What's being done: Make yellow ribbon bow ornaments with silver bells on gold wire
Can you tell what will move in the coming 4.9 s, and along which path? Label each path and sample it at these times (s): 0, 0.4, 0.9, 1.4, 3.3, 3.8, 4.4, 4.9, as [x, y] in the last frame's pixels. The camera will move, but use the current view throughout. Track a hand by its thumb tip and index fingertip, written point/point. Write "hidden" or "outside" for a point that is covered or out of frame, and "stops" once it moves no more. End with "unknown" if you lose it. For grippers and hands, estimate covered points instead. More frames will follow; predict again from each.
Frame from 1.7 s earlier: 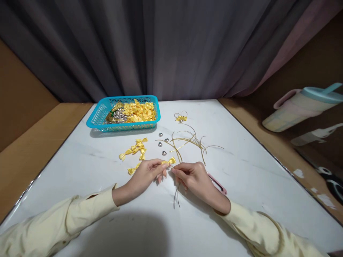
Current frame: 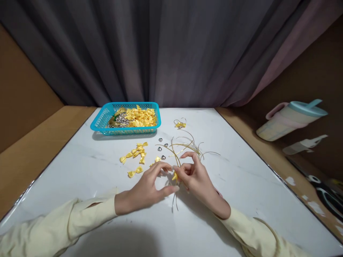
yellow ribbon bow: [175, 176] [173, 178] [173, 182] [172, 182] [169, 192] stops
left hand: [176, 182]/[173, 171] [172, 178]/[170, 191] [175, 180]/[175, 184] [175, 181]/[175, 184] [176, 193]/[172, 200] [175, 194]/[172, 199] [174, 192]/[170, 200] [174, 191]/[170, 199]
right hand: [175, 165]/[181, 159] [176, 167]/[182, 161] [176, 165]/[184, 161] [170, 173]/[179, 185] [164, 148]/[164, 151] stops

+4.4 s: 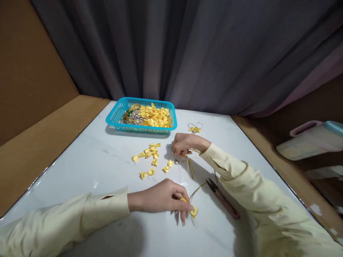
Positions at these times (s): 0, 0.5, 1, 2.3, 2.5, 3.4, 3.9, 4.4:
yellow ribbon bow: [189, 207] [189, 206] [189, 203] [179, 169] [182, 171] [185, 172] [183, 160] [191, 162]
silver bell: [174, 153] [174, 153] [174, 153] [197, 144] [203, 142] [285, 117] [193, 160] [185, 190]
thin gold wire: hidden hidden hidden [182, 154] hidden hidden hidden [204, 182]
left hand: [198, 209]/[190, 215] [198, 208]/[190, 214] [196, 202]/[193, 202] [182, 170]/[181, 166] [182, 172]/[182, 173] [184, 172]/[185, 179] [184, 160]/[184, 160] [193, 164]/[191, 164]
right hand: [179, 154]/[180, 158] [179, 153]/[182, 156] [185, 153]/[187, 155] [185, 151]/[185, 150] [199, 140]/[201, 138] [315, 113]/[284, 123] unknown

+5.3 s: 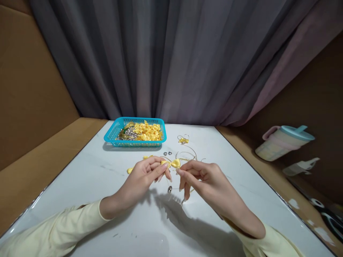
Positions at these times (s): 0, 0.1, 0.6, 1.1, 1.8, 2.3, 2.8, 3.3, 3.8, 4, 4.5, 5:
yellow ribbon bow: [171, 163] [171, 164] [171, 163] [170, 162] [174, 171] [187, 210] [185, 194] [185, 199] [176, 171] [170, 168] stops
silver bell: [170, 189] [168, 192] [170, 193] [164, 188] [171, 190] [177, 191] [180, 198] [183, 206] [175, 177] [170, 171] [171, 170] [173, 173]
thin gold wire: [172, 177] [167, 182] [168, 183] [165, 179] hidden hidden hidden hidden [186, 159] [179, 161] [169, 178] [171, 180]
left hand: [170, 163]/[170, 167] [170, 163]/[170, 168] [171, 164]/[170, 169] [169, 165]/[169, 167] [166, 173]/[174, 174] [173, 206]/[187, 211] [176, 193]/[183, 194] [179, 197]/[184, 205] [171, 171]/[171, 179] [167, 164]/[167, 175] stops
right hand: [177, 170]/[177, 181] [178, 170]/[177, 182] [176, 171]/[178, 182] [172, 167]/[171, 175] [184, 164]/[185, 178] [179, 153]/[187, 167] [189, 140]/[187, 147] [188, 142]/[195, 147] [190, 144]/[190, 145] [189, 161]/[186, 163] [172, 179]/[169, 182] [176, 172]/[176, 179]

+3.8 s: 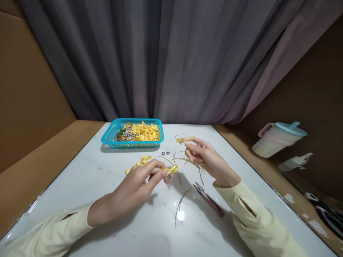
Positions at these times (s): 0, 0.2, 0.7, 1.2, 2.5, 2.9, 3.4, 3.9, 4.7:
yellow ribbon bow: [171, 170] [165, 167] [164, 165] [164, 166] [164, 163] [163, 164] [163, 165] [162, 162] [168, 176]
silver bell: [170, 176] [165, 171] [166, 170] [167, 172] [166, 168] [166, 170] [167, 171] [167, 166] [171, 183]
thin gold wire: [181, 158] [174, 160] [164, 177] [165, 179] hidden hidden [173, 182] [171, 177] [168, 161]
left hand: [166, 170]/[166, 178] [162, 164]/[163, 174] [161, 162]/[162, 173] [163, 163]/[163, 173] [162, 163]/[163, 172] [162, 162]/[163, 172] [161, 163]/[162, 174] [160, 160]/[163, 169] [166, 174]/[167, 185]
right hand: [184, 143]/[185, 144] [183, 159]/[179, 162] [167, 178]/[164, 181] [170, 171]/[170, 178] [170, 172]/[167, 170] [168, 175]/[167, 169] [166, 172]/[167, 175] [170, 167]/[173, 168] [172, 155]/[172, 153]

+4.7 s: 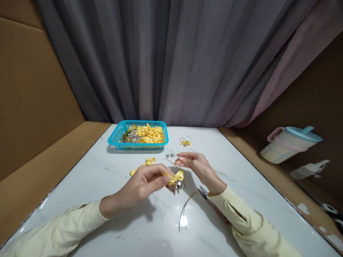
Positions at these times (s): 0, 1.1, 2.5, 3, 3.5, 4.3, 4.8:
yellow ribbon bow: [175, 178] [173, 170] [178, 176] [178, 176] [179, 183] [179, 185] [178, 166]
silver bell: [178, 185] [175, 179] [175, 186] [176, 185] [178, 191] [179, 194] [176, 171]
thin gold wire: [174, 163] [176, 186] hidden hidden hidden hidden [172, 162]
left hand: [173, 176]/[174, 187] [171, 172]/[171, 184] [171, 180]/[169, 194] [173, 176]/[170, 192] [175, 181]/[167, 199] [175, 184]/[163, 201] [169, 163]/[172, 167]
right hand: [178, 158]/[178, 156] [175, 174]/[176, 184] [172, 188]/[182, 195] [174, 198]/[175, 190] [184, 184]/[189, 196] [178, 183]/[181, 187] [178, 168]/[189, 183]

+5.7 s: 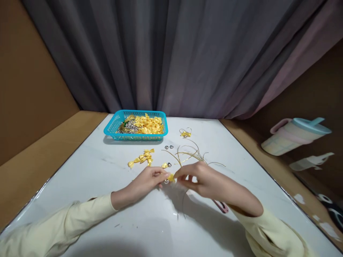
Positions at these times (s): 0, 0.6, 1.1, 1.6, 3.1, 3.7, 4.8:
yellow ribbon bow: [169, 178] [161, 177] stops
thin gold wire: [171, 176] [170, 188] [167, 187] [167, 184] [173, 188] stops
left hand: [171, 174]/[168, 184] [170, 201]/[178, 186] [164, 179]/[165, 187] [158, 180]/[161, 189] [168, 211]/[166, 220] [171, 199]/[167, 216] [167, 200]/[167, 209]
right hand: [184, 181]/[174, 185] [174, 191]/[180, 196] [176, 197]/[171, 201] [177, 180]/[169, 187] [174, 211]/[171, 213] [168, 199]/[171, 208] [173, 198]/[171, 199]

